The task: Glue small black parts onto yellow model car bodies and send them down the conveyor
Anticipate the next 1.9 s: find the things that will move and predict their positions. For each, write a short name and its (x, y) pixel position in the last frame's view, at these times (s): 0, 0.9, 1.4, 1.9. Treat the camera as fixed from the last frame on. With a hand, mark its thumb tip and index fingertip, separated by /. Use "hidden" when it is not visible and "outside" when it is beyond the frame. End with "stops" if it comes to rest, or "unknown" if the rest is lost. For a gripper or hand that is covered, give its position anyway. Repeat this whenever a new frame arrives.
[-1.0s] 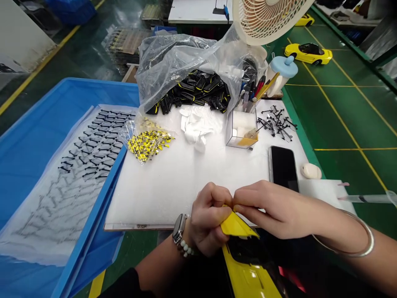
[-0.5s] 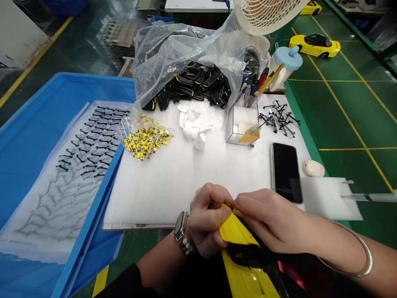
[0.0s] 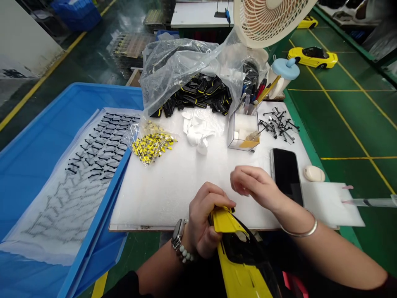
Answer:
yellow model car body: (243, 261) (245, 251) (239, 247) (238, 247)
white glue tube: hidden (320, 230) (307, 229) (295, 228)
left hand: (216, 238)/(236, 209) (204, 183)/(226, 197) (197, 181)/(220, 192) (197, 181)/(219, 192)
right hand: (229, 178)/(235, 189) (335, 236)/(304, 215) unknown

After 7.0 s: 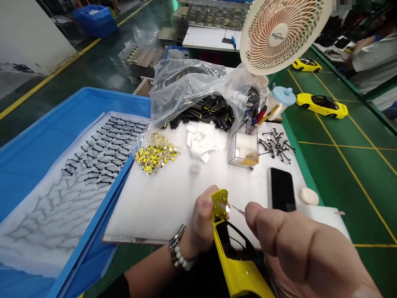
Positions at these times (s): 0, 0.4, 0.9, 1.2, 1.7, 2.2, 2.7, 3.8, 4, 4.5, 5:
yellow model car body: (239, 263) (240, 261) (242, 261) (243, 261) (245, 262) (245, 261) (245, 263) (236, 256) (236, 248) hidden hidden
clear plastic syringe: (242, 212) (237, 209) (238, 209) (239, 209) (333, 255) (338, 267) (330, 263) (359, 227) (363, 222) stops

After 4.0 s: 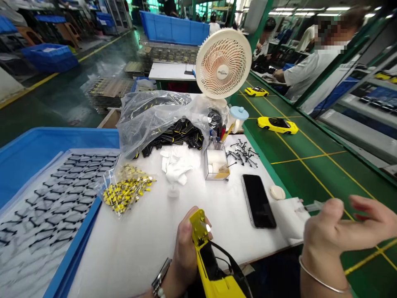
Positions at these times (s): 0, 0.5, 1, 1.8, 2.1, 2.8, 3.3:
yellow model car body: (218, 275) hidden hidden (225, 295) outside outside (209, 290)
small black plastic strut: hidden hidden (259, 155) (206, 221) (206, 222) (207, 218) (198, 225)
right hand: (318, 195)/(332, 197) (251, 155)/(255, 152) (262, 161)/(260, 156) (210, 232)/(214, 235) (209, 232)/(216, 237) (210, 232)/(215, 236) (204, 238)/(209, 242)

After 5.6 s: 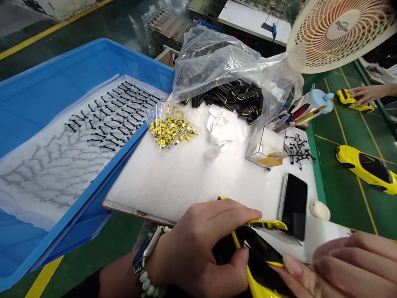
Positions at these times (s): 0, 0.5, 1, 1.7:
yellow model car body: (261, 269) (265, 267) (270, 269) (269, 288)
black door panel with yellow trim: (264, 252) (266, 242) (261, 218) (256, 212)
left hand: (243, 254)/(265, 220) (249, 254)/(272, 225) (255, 225)/(266, 219) (250, 226)/(255, 217)

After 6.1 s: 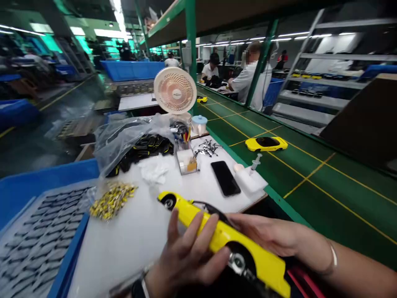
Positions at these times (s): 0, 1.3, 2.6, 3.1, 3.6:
yellow model car body: (226, 242) (251, 182) hidden hidden hidden
left hand: (214, 248)/(221, 252) (255, 260)/(264, 247) (266, 274)/(280, 268) (133, 189)/(132, 184) (152, 172)/(149, 173)
right hand: (245, 230)/(216, 221) (256, 226)/(298, 197) unknown

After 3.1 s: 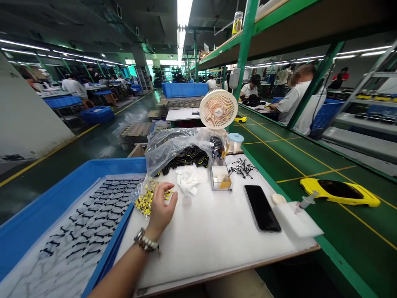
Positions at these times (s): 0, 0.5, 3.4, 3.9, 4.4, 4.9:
white wiping cloth: (189, 179) (190, 178) (195, 187) (196, 193) (203, 187) (160, 251)
small translucent bottle: (187, 199) (187, 199) hidden hidden (213, 184) (172, 233)
left hand: (175, 192)/(175, 187) (187, 179)/(184, 179) unknown

